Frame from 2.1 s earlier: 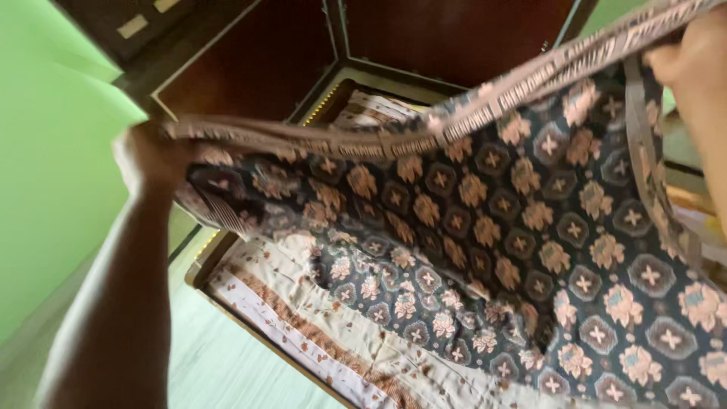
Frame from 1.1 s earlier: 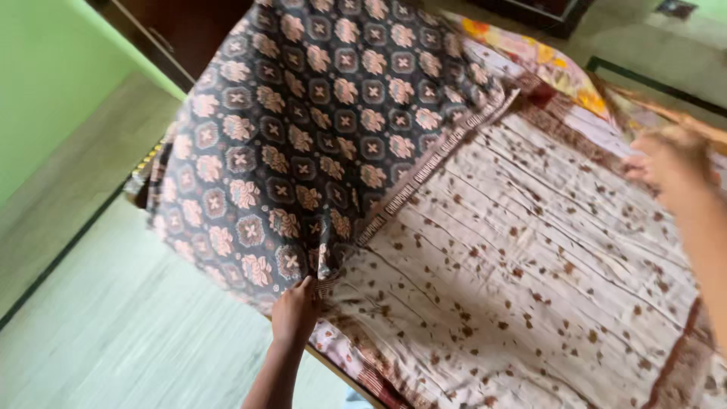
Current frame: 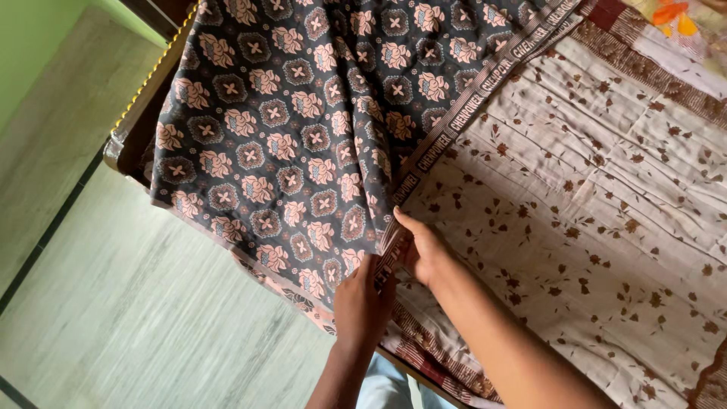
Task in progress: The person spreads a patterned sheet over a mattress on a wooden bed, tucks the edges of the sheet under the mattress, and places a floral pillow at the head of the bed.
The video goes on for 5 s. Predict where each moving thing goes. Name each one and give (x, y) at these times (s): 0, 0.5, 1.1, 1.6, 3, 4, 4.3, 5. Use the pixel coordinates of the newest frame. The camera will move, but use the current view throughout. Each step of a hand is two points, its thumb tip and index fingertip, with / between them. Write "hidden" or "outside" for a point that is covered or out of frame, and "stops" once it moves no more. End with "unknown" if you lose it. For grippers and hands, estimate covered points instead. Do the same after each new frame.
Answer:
dark sheet with pink flower pattern: (312, 125) (331, 114) (392, 143) (519, 232) (691, 339) (662, 336) (650, 337) (632, 333)
left hand: (391, 277)/(382, 266) (317, 326)/(319, 309) outside outside outside outside outside outside
right hand: (396, 212)/(386, 220) (468, 161)/(456, 159) outside outside outside outside outside outside

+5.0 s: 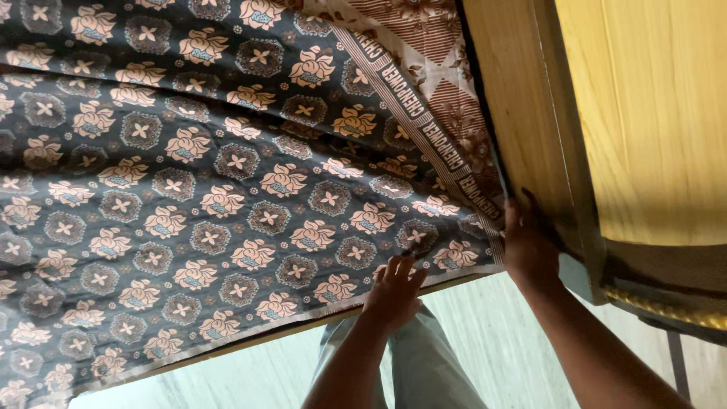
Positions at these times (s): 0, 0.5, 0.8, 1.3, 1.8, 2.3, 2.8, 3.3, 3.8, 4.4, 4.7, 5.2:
dark sheet with pink flower pattern: (182, 176) (171, 187) (143, 192) outside stops
left hand: (414, 302)/(422, 273) (413, 323)/(412, 292) (410, 310)/(406, 280) (392, 316)/(372, 272) outside/(403, 370) outside outside outside outside outside outside outside
right hand: (507, 212)/(516, 193) (480, 270)/(495, 227) (458, 282)/(471, 241) (446, 309)/(482, 261) outside outside outside outside outside outside outside unknown

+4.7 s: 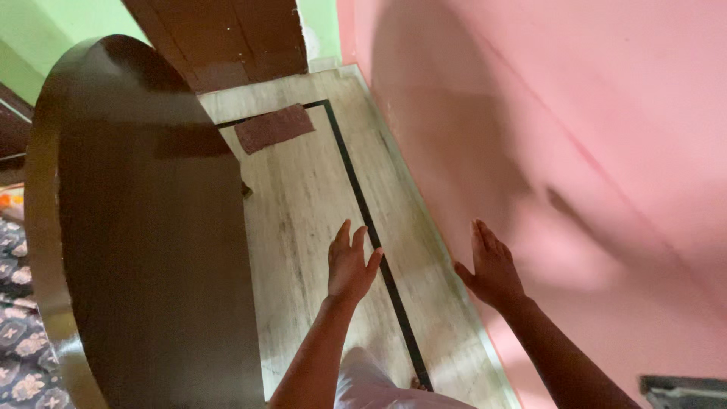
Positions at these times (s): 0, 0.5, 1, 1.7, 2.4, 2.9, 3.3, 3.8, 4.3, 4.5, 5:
left hand: (379, 249)/(362, 225) (334, 161)/(318, 144) (290, 98)/(276, 86) (263, 25)/(246, 19) outside outside outside (72, 6)/(50, 8) (19, 40)/outside (0, 51)/outside outside
right hand: (456, 264)/(477, 222) (394, 169)/(410, 135) (342, 100)/(353, 71) (305, 22)/outside (240, 0)/outside outside outside outside (41, 19)/(6, 7) (19, 31)/outside outside

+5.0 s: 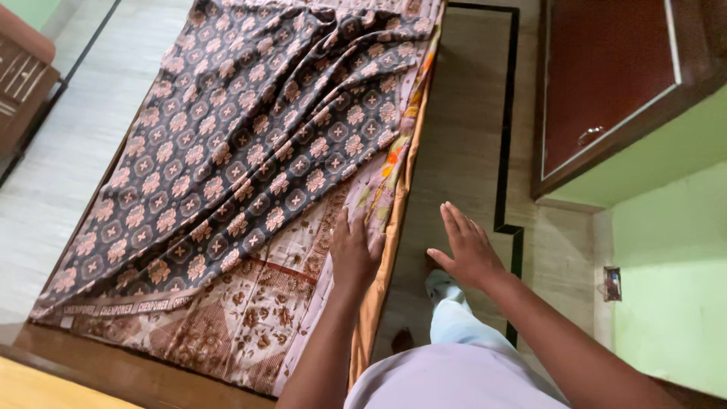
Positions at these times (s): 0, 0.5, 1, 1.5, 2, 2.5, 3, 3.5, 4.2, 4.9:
dark sheet with pink flower pattern: (250, 131) (250, 131) (250, 131) (250, 131) (250, 131) (250, 131) (295, 139) (312, 141) (306, 172) (290, 237)
left hand: (383, 238)/(362, 212) (377, 166)/(356, 149) (361, 155)/(341, 145) (361, 183)/(345, 178) (357, 174)/(344, 170) (356, 177)/(346, 175) (364, 176)/(362, 178) (337, 190)/(357, 183) (267, 293)/(261, 293) outside
right hand: (431, 252)/(446, 205) (403, 176)/(404, 136) (389, 140)/(395, 114) (383, 137)/(389, 133) (393, 131)/(407, 111) (380, 126)/(389, 118) (367, 158)/(366, 157) (390, 172)/(383, 172) (401, 165)/(392, 164) (351, 250)/(355, 224)

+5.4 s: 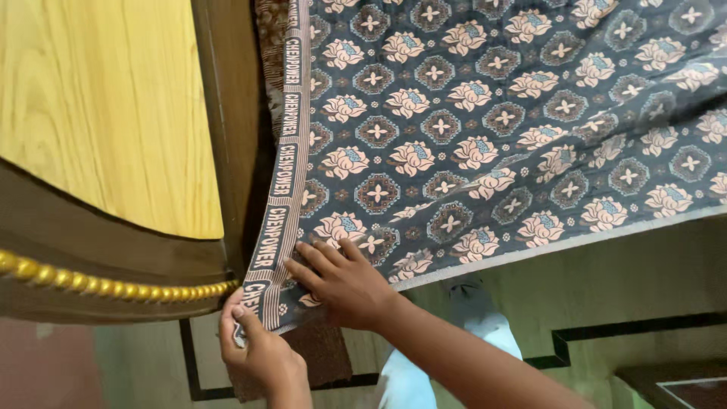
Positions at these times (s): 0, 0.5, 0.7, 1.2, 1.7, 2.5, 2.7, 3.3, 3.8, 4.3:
dark sheet with pink flower pattern: (500, 125) (483, 112) (465, 121) (445, 121) (454, 121) (612, 7) stops
left hand: (235, 305)/(242, 290) (269, 333)/(251, 318) (281, 335)/(270, 319) (282, 336)/(278, 324) (278, 315)/(263, 307) (434, 266)/(404, 223) (475, 257)/(449, 203) outside outside outside
right hand: (314, 309)/(286, 259) (285, 247)/(308, 236) (282, 250)/(306, 230) (280, 254)/(268, 232) (308, 279)/(294, 242) (456, 257)/(504, 202) (509, 250)/(572, 188) outside outside outside

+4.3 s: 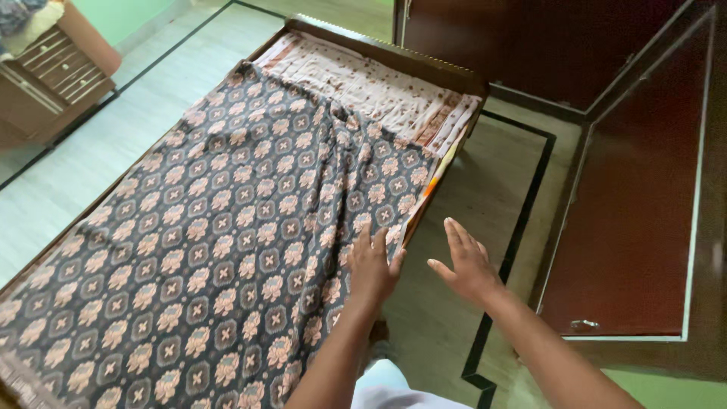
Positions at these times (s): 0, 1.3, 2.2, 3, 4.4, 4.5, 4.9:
dark sheet with pink flower pattern: (227, 239) (227, 239) (227, 239) (227, 239) (372, 159) (374, 151) (377, 149)
left hand: (403, 253)/(383, 228) (507, 81)/(496, 64) (504, 14)/outside (465, 83)/(448, 80) (427, 134)/(424, 131) (428, 129)/(426, 126) (433, 108)/(432, 117)
right hand: (431, 260)/(449, 217) (542, 93)/(561, 62) (521, 20)/outside (484, 57)/(466, 39) (445, 132)/(436, 132) (438, 134)/(437, 144) (424, 134)/(427, 139)

